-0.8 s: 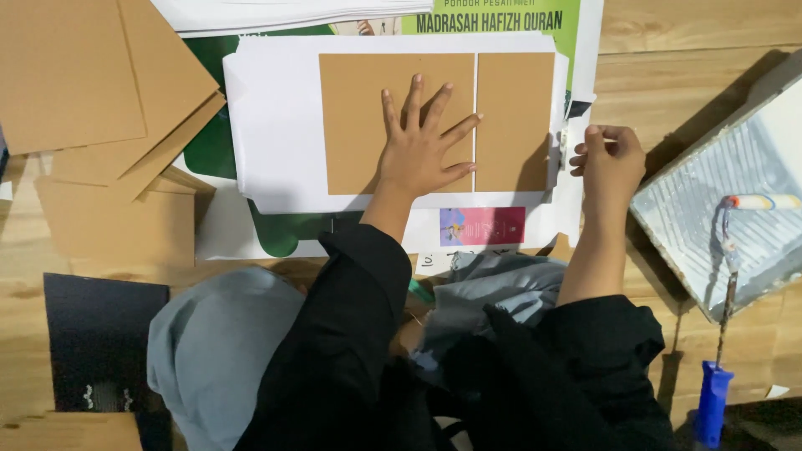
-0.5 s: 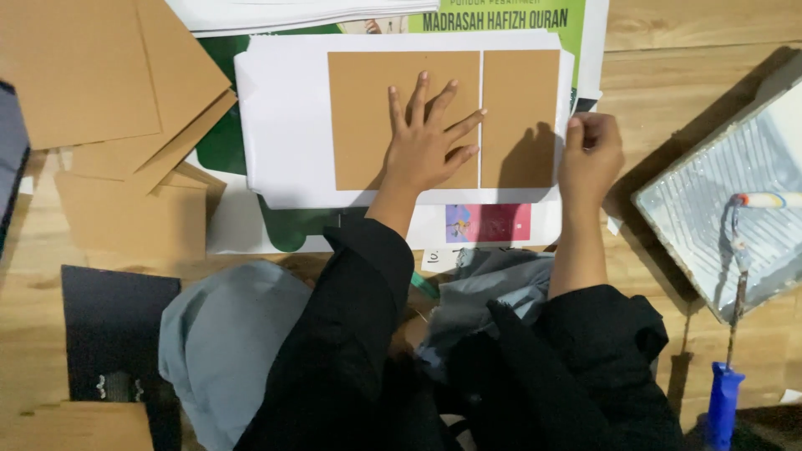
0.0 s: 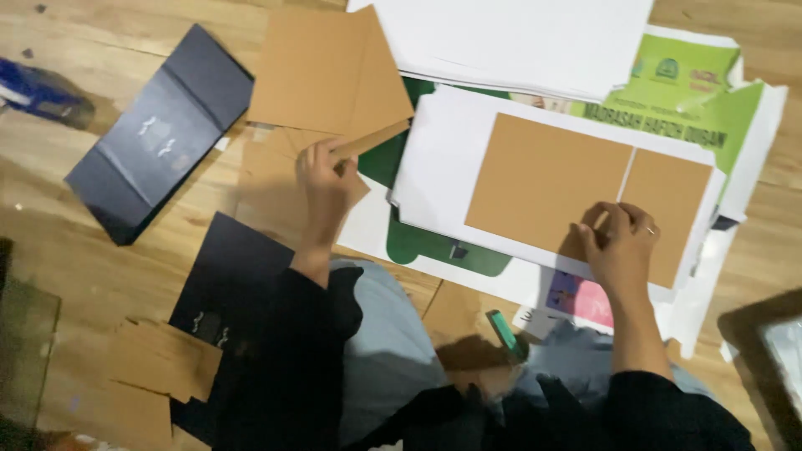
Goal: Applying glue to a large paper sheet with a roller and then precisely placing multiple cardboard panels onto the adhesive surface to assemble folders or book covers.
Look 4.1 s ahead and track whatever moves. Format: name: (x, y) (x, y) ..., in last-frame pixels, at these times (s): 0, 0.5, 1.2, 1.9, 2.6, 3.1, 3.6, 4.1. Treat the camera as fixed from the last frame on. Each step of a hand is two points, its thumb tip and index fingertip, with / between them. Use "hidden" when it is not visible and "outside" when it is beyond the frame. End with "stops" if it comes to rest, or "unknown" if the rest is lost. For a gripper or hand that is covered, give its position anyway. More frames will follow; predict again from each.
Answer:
small brown cardboard panel: (286, 179) (286, 179) (275, 204) (290, 202) (349, 165) (497, 214) (508, 181) (470, 166)
stack of large brown cardboard sheets: (328, 75) (328, 75) (328, 75) (328, 75) (328, 75) (328, 75) (324, 74) (310, 54)
left hand: (360, 163)/(347, 141) (327, 244)/(318, 188) (295, 240)/(295, 213) (340, 237)/(320, 200) (332, 264)/(364, 231) (443, 167)/(443, 164) (360, 128)/(358, 130) (430, 149)/(427, 139)
right hand: (580, 229)/(607, 206) (581, 239)/(604, 213) (524, 241)/(538, 226) (532, 239)/(557, 212) (554, 233)/(508, 224) (503, 227)/(535, 200) (502, 231)/(525, 186) (482, 228)/(499, 195)

